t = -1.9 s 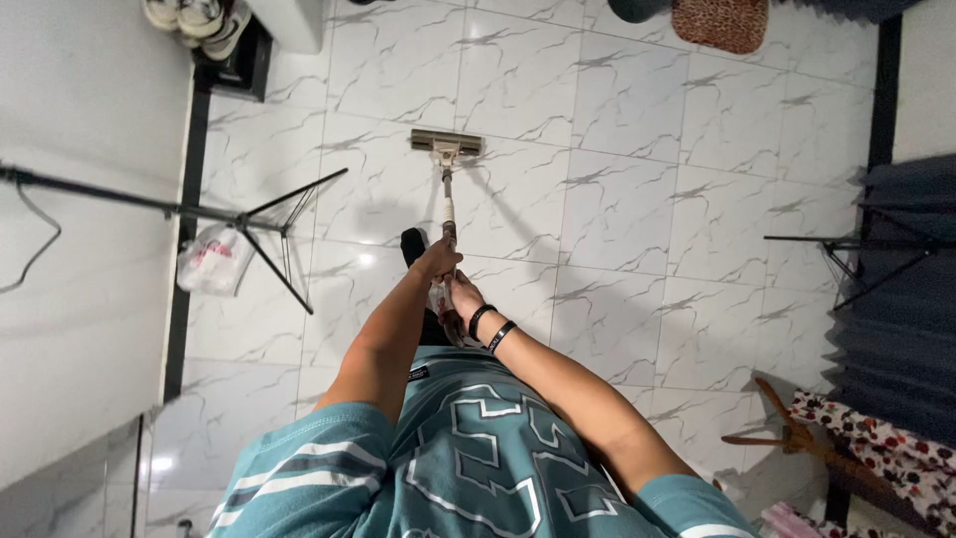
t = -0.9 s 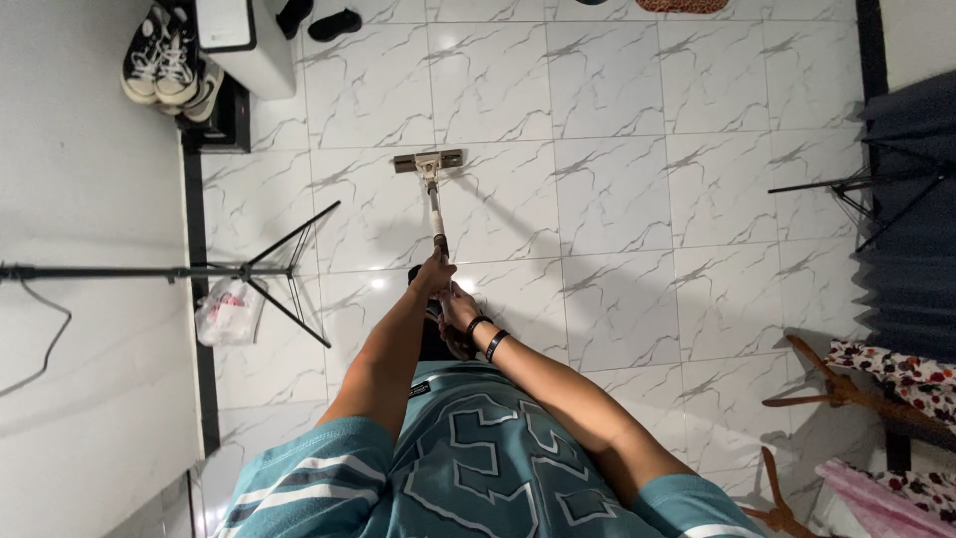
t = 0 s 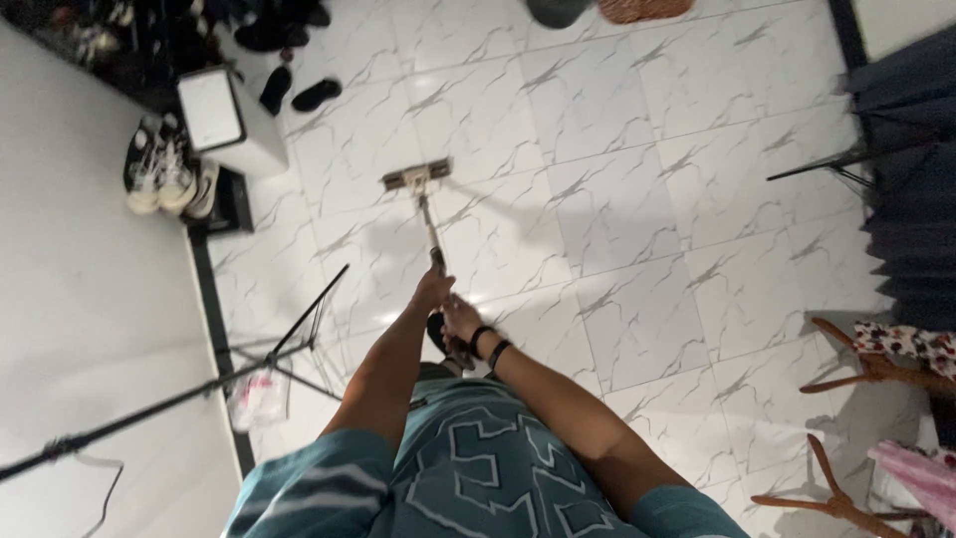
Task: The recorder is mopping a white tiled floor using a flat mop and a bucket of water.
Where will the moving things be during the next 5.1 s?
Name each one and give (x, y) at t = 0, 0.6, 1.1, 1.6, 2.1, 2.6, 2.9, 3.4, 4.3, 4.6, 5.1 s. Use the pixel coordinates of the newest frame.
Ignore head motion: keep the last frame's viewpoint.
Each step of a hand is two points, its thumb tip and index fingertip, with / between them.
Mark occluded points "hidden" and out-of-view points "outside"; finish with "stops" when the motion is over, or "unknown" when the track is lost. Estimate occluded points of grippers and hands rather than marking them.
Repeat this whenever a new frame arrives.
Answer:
flat mop with white handle: (430, 233) (470, 275) (466, 313) (452, 292) (438, 252) (447, 292) (466, 325) (467, 330) (430, 262) (442, 287) (466, 353)
left hand: (454, 275)/(438, 262) (486, 323)/(486, 310) (491, 349)/(475, 336) (477, 332)/(453, 314) (459, 292)/(444, 282) (472, 328)/(456, 316) (492, 360)/(475, 343) (491, 369)/(468, 347) (454, 304)/(433, 285) (467, 326)/(445, 305) (492, 386)/(473, 366)
right hand: (441, 300)/(439, 298) (487, 346)/(481, 339) (483, 380)/(478, 377) (474, 367)/(467, 357) (449, 320)/(440, 321) (466, 361)/(456, 366) (488, 399)/(481, 401) (488, 404)/(481, 399) (444, 334)/(437, 331) (460, 359)/(452, 358) (492, 436)/(483, 427)

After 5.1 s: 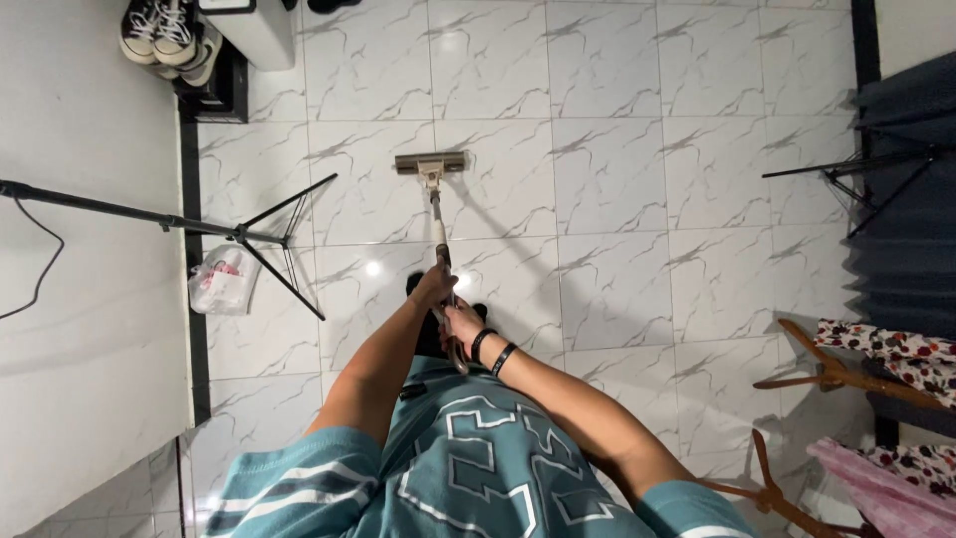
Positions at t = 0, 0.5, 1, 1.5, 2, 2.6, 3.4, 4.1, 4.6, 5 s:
flat mop with white handle: (438, 229) (443, 218) (428, 187) (433, 199) (455, 247) (468, 308) (447, 235) (440, 231) (451, 302) (455, 332)
left hand: (457, 274)/(443, 255) (460, 265)/(445, 245) (446, 237)/(433, 222) (452, 249)/(436, 232) (472, 292)/(452, 269) (485, 350)/(464, 323) (465, 279)/(447, 258) (456, 272)/(446, 266) (469, 335)/(457, 329) (469, 362)/(455, 350)
right hand: (445, 305)/(439, 298) (447, 292)/(445, 281) (424, 257)/(420, 253) (431, 270)/(429, 266) (460, 323)/(455, 321) (478, 391)/(470, 387) (455, 308)/(449, 299) (445, 300)/(435, 303) (460, 378)/(454, 377) (462, 403)/(451, 405)

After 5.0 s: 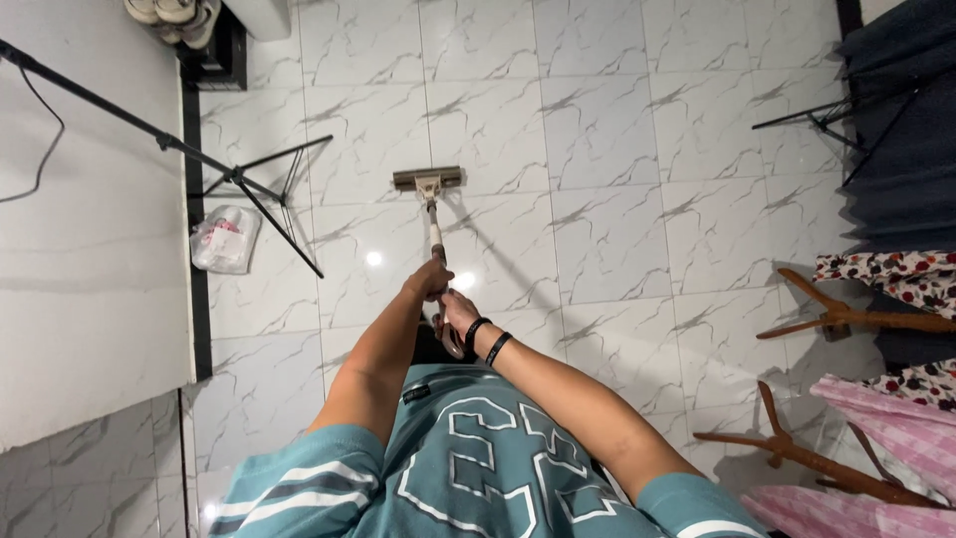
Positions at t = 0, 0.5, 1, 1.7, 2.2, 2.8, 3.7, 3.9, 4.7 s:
flat mop with white handle: (435, 233) (420, 193) (421, 214) (418, 298) (427, 333) (426, 284) (416, 302) (418, 334) (423, 380)
left hand: (452, 272)/(438, 265) (444, 236)/(429, 226) (441, 258)/(433, 253) (441, 333)/(433, 328) (450, 366)/(444, 364) (447, 316)/(433, 303) (436, 339)/(430, 328) (440, 366)/(430, 354) (444, 407)/(431, 390)
right hand: (440, 291)/(430, 296) (428, 257)/(423, 258) (421, 278)/(417, 280) (421, 364)/(416, 368) (431, 408)/(425, 411) (428, 357)/(427, 348) (416, 375)/(412, 374) (421, 407)/(415, 408) (426, 462)/(421, 454)

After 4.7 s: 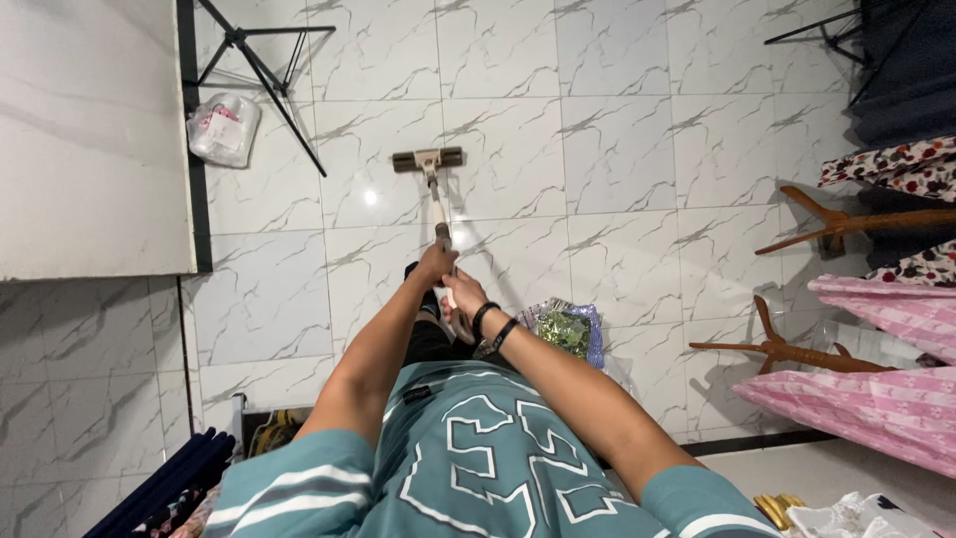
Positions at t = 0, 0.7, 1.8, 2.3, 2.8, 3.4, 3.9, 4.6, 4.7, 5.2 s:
flat mop with white handle: (438, 211) (438, 200) (447, 285) (443, 236) (436, 209) (418, 188) (398, 141) (389, 94) (387, 80) (396, 18)
left hand: (456, 250)/(442, 240) (455, 242)/(447, 238) (462, 324)/(449, 315) (460, 270)/(449, 263) (452, 242)/(438, 230) (442, 227)/(438, 227) (423, 189)/(418, 184) (410, 151)/(404, 148) (412, 142)/(403, 139) (414, 84)/(406, 85)
right hand: (443, 276)/(437, 273) (443, 263)/(436, 265) (449, 361)/(446, 356) (450, 300)/(445, 297) (437, 265)/(434, 268) (425, 250)/(424, 251) (400, 203)/(399, 204) (383, 155)/(389, 151) (382, 141)/(384, 142) (388, 67)/(386, 71)

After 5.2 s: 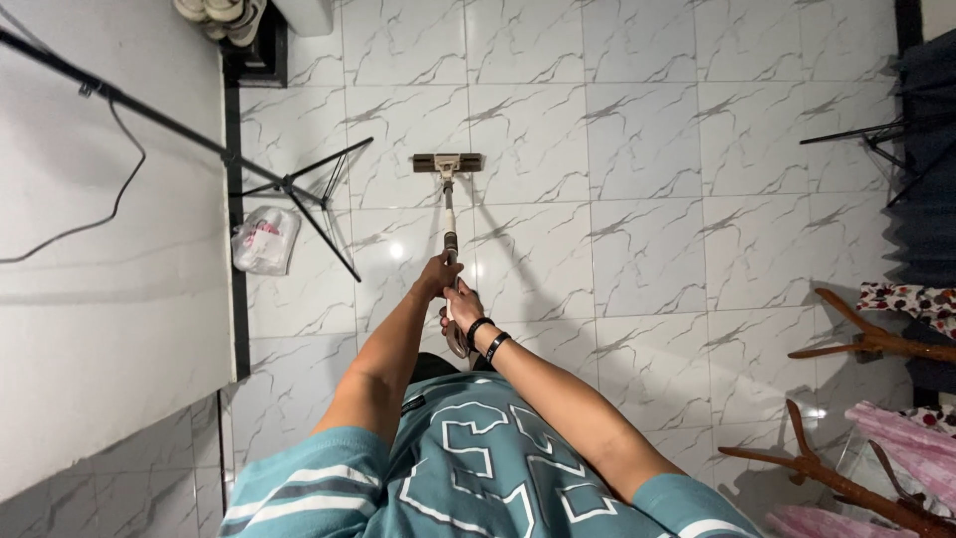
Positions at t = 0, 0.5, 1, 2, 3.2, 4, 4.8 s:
flat mop with white handle: (450, 218) (451, 172) (443, 94) outside outside outside outside
left hand: (462, 264)/(453, 257) (466, 220)/(454, 210) (458, 152)/(447, 143) (457, 38)/(445, 37) (458, 2)/(449, 10) outside/(453, 5) outside
right hand: (445, 288)/(441, 284) (451, 234)/(447, 233) (441, 151)/(436, 157) (434, 11)/(426, 24) outside outside outside

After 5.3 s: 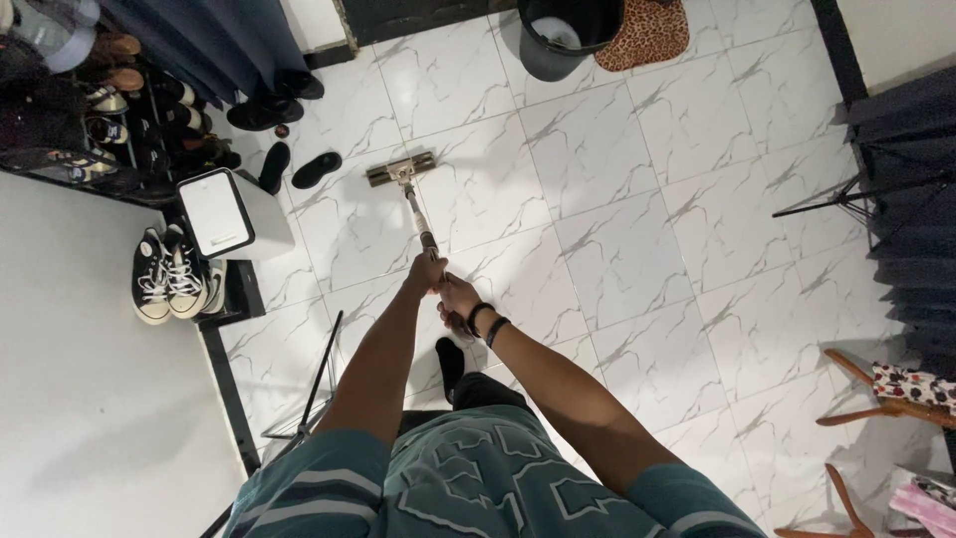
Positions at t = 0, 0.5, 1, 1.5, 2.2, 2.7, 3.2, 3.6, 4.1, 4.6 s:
flat mop with white handle: (420, 220) (428, 243) (426, 246) (427, 241) (426, 239) (427, 242) (423, 241) (422, 239) (424, 238) (428, 248)
left hand: (446, 260)/(436, 260) (457, 284)/(439, 271) (457, 284)/(438, 272) (455, 282)/(440, 276) (455, 283)/(443, 280) (457, 284)/(442, 276) (453, 281)/(441, 277) (452, 280)/(438, 271) (455, 277)/(439, 268) (454, 291)/(441, 281)
right hand: (435, 288)/(428, 288) (443, 314)/(437, 314) (445, 313)/(438, 313) (444, 309)/(437, 312) (448, 312)/(440, 308) (449, 311)/(442, 307) (444, 306)/(436, 309) (443, 308)/(434, 304) (445, 308)/(438, 307) (446, 323)/(443, 312)

